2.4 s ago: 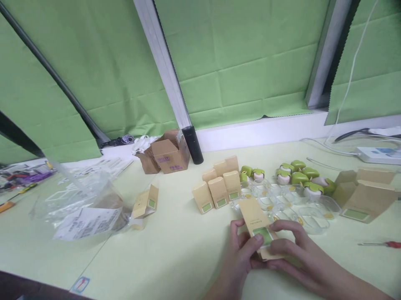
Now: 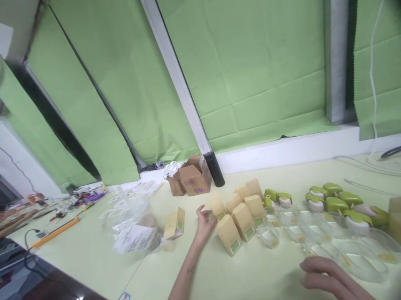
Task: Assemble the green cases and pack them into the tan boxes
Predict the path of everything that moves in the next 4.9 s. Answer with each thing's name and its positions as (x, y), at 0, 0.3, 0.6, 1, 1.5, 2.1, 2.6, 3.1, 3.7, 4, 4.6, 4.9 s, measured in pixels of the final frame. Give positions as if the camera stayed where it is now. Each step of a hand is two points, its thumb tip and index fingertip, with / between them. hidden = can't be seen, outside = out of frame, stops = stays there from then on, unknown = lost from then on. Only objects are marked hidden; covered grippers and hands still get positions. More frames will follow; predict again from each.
small tan box: (216, 206) (217, 204) (216, 197) stops
small tan box: (175, 223) (175, 223) (175, 223) (184, 218) (204, 209) (290, 251) (294, 258) (223, 237) stops
small tan box: (229, 234) (229, 234) (226, 214) stops
green case: (285, 200) (285, 200) (285, 200) (285, 200) (285, 200) (285, 200) (285, 200) (283, 195) (304, 197) (318, 243) (316, 281) (322, 290)
clear plastic cover: (268, 238) (268, 238) (268, 238) (268, 238) (268, 238) (268, 238) (268, 238) (268, 238) (273, 236) (289, 248) (308, 293) (305, 294)
left hand: (214, 213)/(210, 207) (216, 213)/(206, 202) (215, 200)/(213, 195) unknown

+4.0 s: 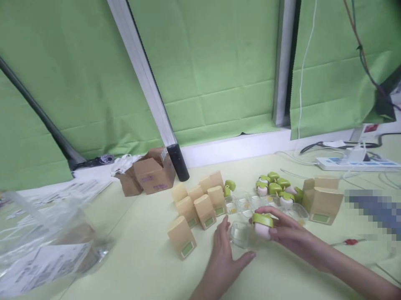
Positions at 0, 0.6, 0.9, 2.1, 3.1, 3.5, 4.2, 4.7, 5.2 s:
small tan box: (182, 238) (182, 238) (182, 238) (182, 238) (263, 271) (266, 265) stops
green case: (263, 225) (260, 258) (263, 265) (259, 268) (265, 247) (264, 254) hidden hidden hidden
clear plastic cover: (241, 234) (253, 272) (251, 274) (251, 274) (258, 256) hidden hidden hidden hidden
left hand: (246, 256)/(229, 218) (264, 297)/(255, 264) (260, 299)/(255, 266) (193, 251)/(191, 235) outside/(255, 249) outside/(262, 253) (271, 298)/(246, 245) outside/(250, 243) outside/(260, 250)
right hand: (271, 230)/(257, 214) (267, 275)/(256, 263) (272, 282)/(259, 275) (270, 289)/(252, 276) (272, 261)/(257, 242) (271, 251)/(256, 239) (263, 256)/(253, 244) (262, 254)/(251, 246) (260, 253)/(251, 231)

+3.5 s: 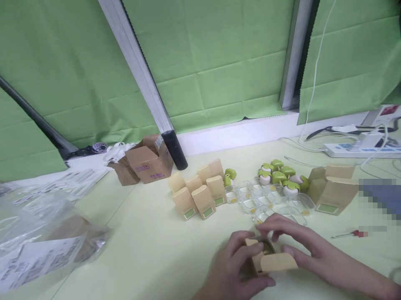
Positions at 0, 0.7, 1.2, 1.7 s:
left hand: (277, 296)/(265, 248) (272, 291)/(247, 239) (275, 295)/(251, 235) (275, 298)/(263, 244)
right hand: (276, 247)/(258, 234) (266, 252)/(254, 238) (264, 249)/(253, 240) (262, 247)/(252, 223)

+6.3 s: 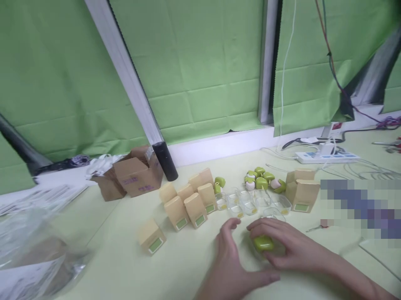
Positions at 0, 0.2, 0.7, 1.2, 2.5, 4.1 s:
small tan box: (195, 210) (195, 210) (196, 212) (241, 252) (246, 247) (153, 248)
green case: (263, 243) (261, 246) (259, 244) (239, 210) hidden hidden
clear plastic cover: (259, 252) (252, 251) (253, 251) (233, 219) hidden hidden
left hand: (275, 285)/(241, 226) (273, 271)/(253, 239) (194, 218)/(191, 204) (244, 263)/(236, 243) (245, 262)/(240, 245) (152, 251)/(132, 238)
right hand: (271, 256)/(251, 245) (264, 261)/(251, 249) (264, 262)/(249, 251) (242, 218)/(237, 202) (248, 236)/(241, 232) (247, 181)/(246, 178)

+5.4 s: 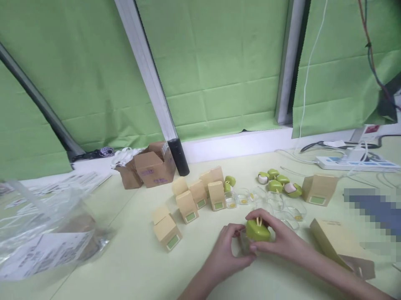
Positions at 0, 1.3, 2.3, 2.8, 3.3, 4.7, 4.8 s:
small tan box: (217, 196) (217, 196) (270, 253) (267, 262) (265, 247) (140, 260) (144, 244)
green case: (258, 231) (252, 242) (263, 216) (263, 236) hidden hidden hidden
clear plastic cover: (246, 244) (246, 247) (254, 221) (255, 244) hidden hidden hidden
left hand: (252, 261)/(246, 232) (241, 258)/(233, 216) (260, 258)/(264, 250) (260, 261)/(252, 237) (264, 265)/(259, 243) (144, 259)/(130, 249) (147, 247)/(135, 237)
right hand: (252, 245)/(247, 222) (248, 261)/(238, 239) (261, 226)/(255, 203) (263, 252)/(251, 229) (266, 236)/(261, 228) (284, 209)/(275, 204) (277, 208)/(269, 206)

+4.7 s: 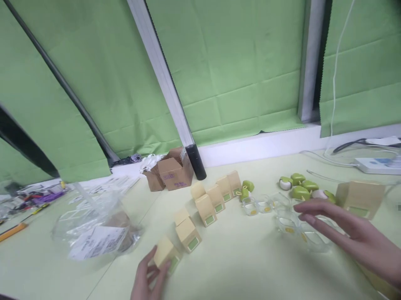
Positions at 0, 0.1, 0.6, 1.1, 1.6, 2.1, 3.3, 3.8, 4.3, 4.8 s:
small tan box: (167, 255) (170, 241) (173, 231) stops
small tan box: (206, 210) (206, 210) (206, 210) (206, 210) (206, 210) (206, 210) (211, 206) (291, 268) (293, 275) (284, 257)
green case: (244, 193) (244, 193) (244, 193) (243, 189) (268, 235) (274, 241) (273, 238) (282, 230) (283, 248) hidden
clear plastic cover: (251, 209) (251, 209) (251, 209) (253, 228) (269, 252) (268, 252) (265, 243) (273, 237) (275, 255) hidden
left hand: (171, 255)/(158, 244) (172, 244)/(162, 234) (235, 224)/(229, 210) (261, 238)/(248, 219) (284, 278)/(267, 243) (285, 278)/(267, 246) (214, 214)/(215, 205) (289, 281)/(275, 258) (284, 273)/(270, 244) (287, 277)/(279, 251)
right hand: (310, 219)/(299, 212) (301, 217)/(293, 214) (267, 191)/(264, 193) (240, 187)/(239, 182) (271, 237)/(262, 219) (281, 256)/(268, 230) (276, 252)/(267, 225) (285, 243)/(273, 217) (287, 268)/(269, 236) (285, 240)/(279, 233)

